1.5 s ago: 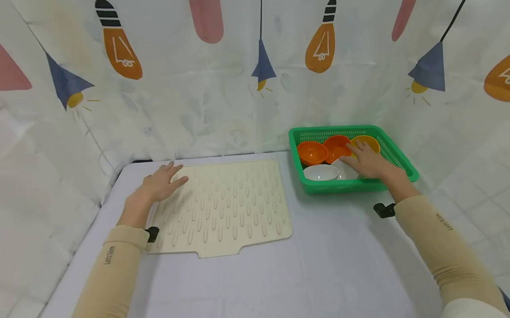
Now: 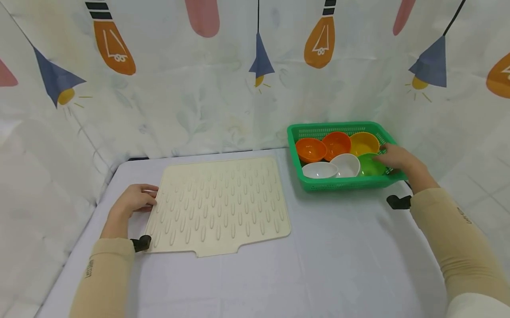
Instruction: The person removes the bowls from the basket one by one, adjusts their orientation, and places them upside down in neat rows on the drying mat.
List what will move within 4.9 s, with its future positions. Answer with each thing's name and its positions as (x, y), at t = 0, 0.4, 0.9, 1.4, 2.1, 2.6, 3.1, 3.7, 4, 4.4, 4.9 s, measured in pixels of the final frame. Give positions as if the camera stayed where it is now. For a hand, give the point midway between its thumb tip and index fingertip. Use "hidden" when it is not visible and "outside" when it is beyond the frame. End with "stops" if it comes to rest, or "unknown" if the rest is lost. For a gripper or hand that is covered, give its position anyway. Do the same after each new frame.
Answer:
green bowl: (371, 164) (371, 165) (371, 164) (371, 164) (381, 161) (373, 150) (334, 143) (291, 161) (277, 169) (261, 183) (259, 183)
left hand: (145, 198) (145, 198) (145, 199) (145, 199) (146, 200) (146, 199) (145, 199) (145, 200) (145, 199) (144, 192) (176, 173)
right hand: (373, 154) (375, 158) (374, 157) (375, 157) (392, 150) (386, 139) (341, 135) (297, 153) (283, 161) (269, 173) (265, 175)

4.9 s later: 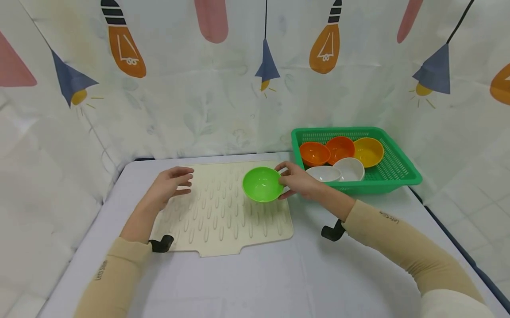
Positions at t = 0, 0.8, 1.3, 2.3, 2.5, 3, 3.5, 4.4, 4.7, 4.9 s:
green bowl: (263, 185) (258, 187) (255, 188) (254, 188) (253, 189) (252, 189) (249, 188) (256, 194) stops
left hand: (182, 173) (232, 186) (229, 187) (229, 188) (229, 187) (228, 185) (229, 189) (239, 204) (240, 204) (245, 205)
right hand: (269, 177) (265, 181) (262, 182) (260, 182) (260, 183) (257, 176) (257, 175) (255, 181) stops

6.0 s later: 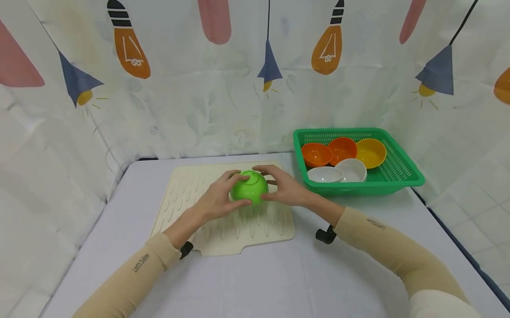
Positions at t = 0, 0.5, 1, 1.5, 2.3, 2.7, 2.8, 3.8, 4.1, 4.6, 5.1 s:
green bowl: (249, 188) (234, 187) (215, 181) (197, 175) (193, 179) stops
left hand: (241, 192) (224, 190) (202, 186) (183, 178) (178, 181) (179, 181) (180, 178) (154, 187) (153, 193) (153, 198) (153, 198)
right hand: (248, 184) (230, 187) (208, 183) (191, 176) (188, 175) (197, 178) (202, 178) (277, 151) (306, 137) (343, 127) (363, 133)

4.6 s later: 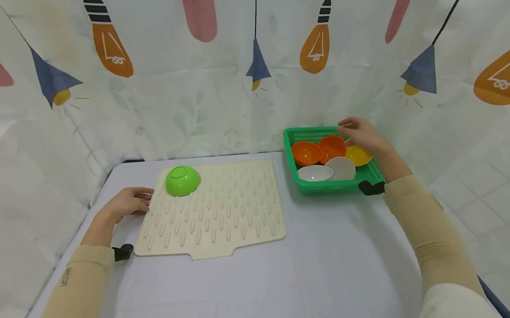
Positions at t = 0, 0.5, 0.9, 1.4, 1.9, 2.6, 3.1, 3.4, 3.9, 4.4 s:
yellow bowl: (358, 155) (358, 155) (358, 151) (357, 151) (355, 151) (359, 149) (359, 138) (343, 134) (314, 135) (290, 147)
right hand: (332, 125) (352, 131) (359, 135) (360, 143) (361, 144) (368, 137) (370, 131) (353, 126) (322, 128) (297, 139)

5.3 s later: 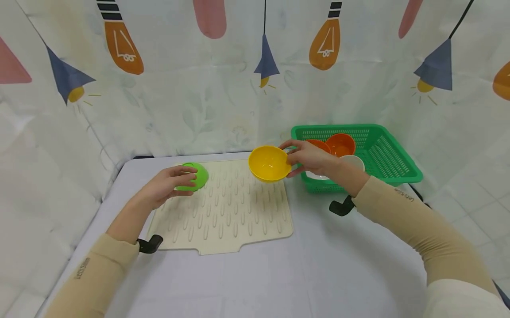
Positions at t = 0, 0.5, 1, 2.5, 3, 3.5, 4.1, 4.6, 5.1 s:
yellow bowl: (270, 164) (260, 173) (256, 181) (253, 185) (258, 192) (259, 192) (253, 190) (241, 185) (232, 176)
left hand: (185, 175) (217, 172) (231, 174) (238, 196) (243, 204) (245, 201) (245, 194) (233, 188) (223, 179)
right hand: (275, 156) (265, 166) (261, 173) (258, 170) (254, 179) (256, 180) (251, 178) (241, 180) (229, 175)

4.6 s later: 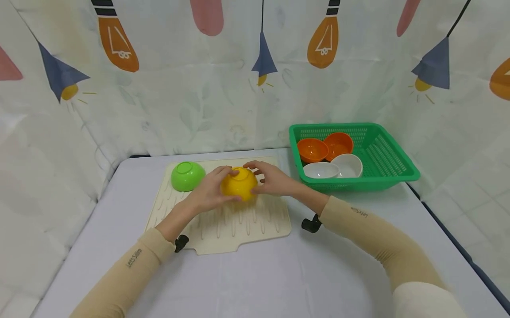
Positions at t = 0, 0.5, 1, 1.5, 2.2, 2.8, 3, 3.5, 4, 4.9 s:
yellow bowl: (239, 185) (230, 176) (228, 174) stops
left hand: (231, 187) (220, 178) (216, 175) (212, 173) (179, 166) (148, 176) (145, 183) (145, 196) stops
right hand: (239, 179) (226, 174) (223, 171) (226, 172) (262, 168) (318, 141) (333, 139) (352, 145) (350, 159) (359, 150)

